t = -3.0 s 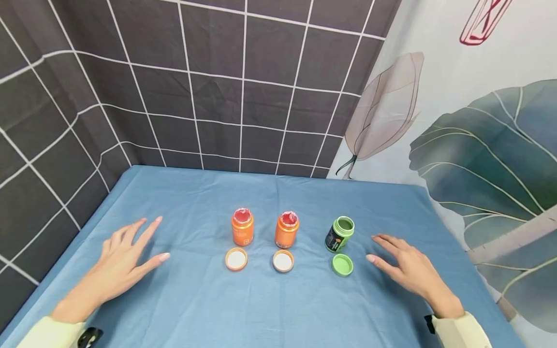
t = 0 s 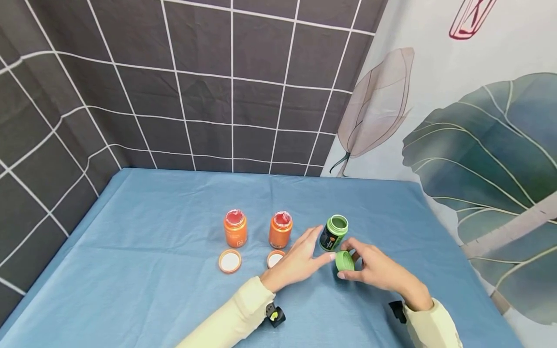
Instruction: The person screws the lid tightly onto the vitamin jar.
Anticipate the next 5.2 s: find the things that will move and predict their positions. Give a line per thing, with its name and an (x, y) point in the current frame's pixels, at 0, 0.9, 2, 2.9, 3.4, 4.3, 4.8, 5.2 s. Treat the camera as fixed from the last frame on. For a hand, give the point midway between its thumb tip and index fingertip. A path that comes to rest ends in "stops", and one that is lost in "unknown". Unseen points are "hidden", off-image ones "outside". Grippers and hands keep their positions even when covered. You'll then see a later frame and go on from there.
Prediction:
green jar lid: (345, 262) (353, 226) (342, 221) stops
left hand: (333, 239) (338, 231) stops
right hand: (343, 267) (352, 232) (338, 223) stops

